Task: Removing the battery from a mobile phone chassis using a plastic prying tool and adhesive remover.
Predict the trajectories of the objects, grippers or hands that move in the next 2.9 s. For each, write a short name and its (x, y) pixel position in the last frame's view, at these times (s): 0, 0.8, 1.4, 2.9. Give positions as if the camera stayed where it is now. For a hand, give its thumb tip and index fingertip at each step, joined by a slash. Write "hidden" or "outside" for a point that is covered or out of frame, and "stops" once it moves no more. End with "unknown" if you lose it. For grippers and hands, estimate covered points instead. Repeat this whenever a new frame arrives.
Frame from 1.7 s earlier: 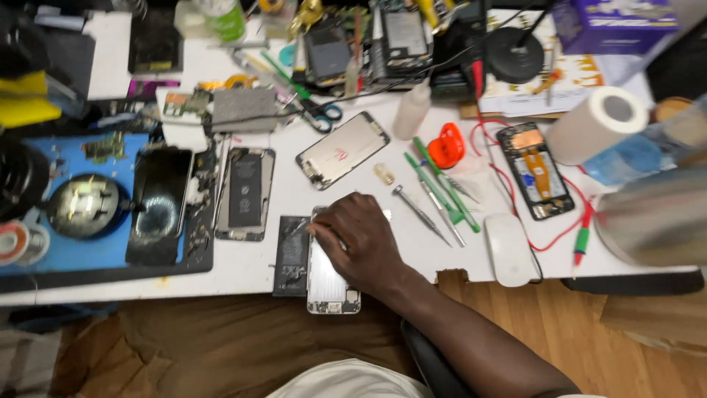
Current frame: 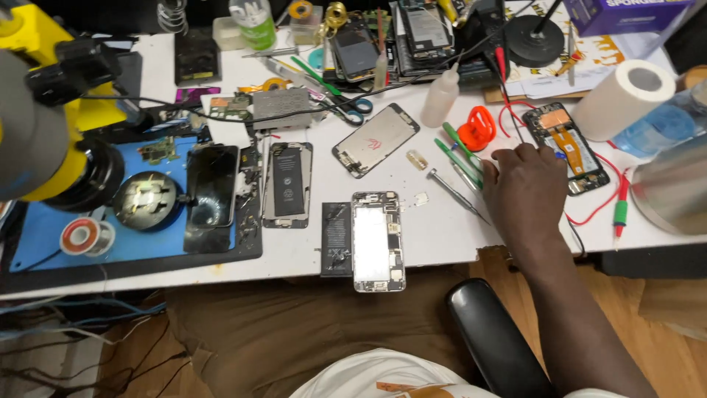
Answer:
translucent plastic squeeze bottle: (440, 98) (449, 91) (341, 197) (329, 202)
green toothbrush: (468, 156) (469, 159) (430, 259) (413, 269)
right hand: (488, 160)/(497, 156) (481, 161)/(489, 158) (436, 252)/(423, 240) (416, 259)/(400, 237)

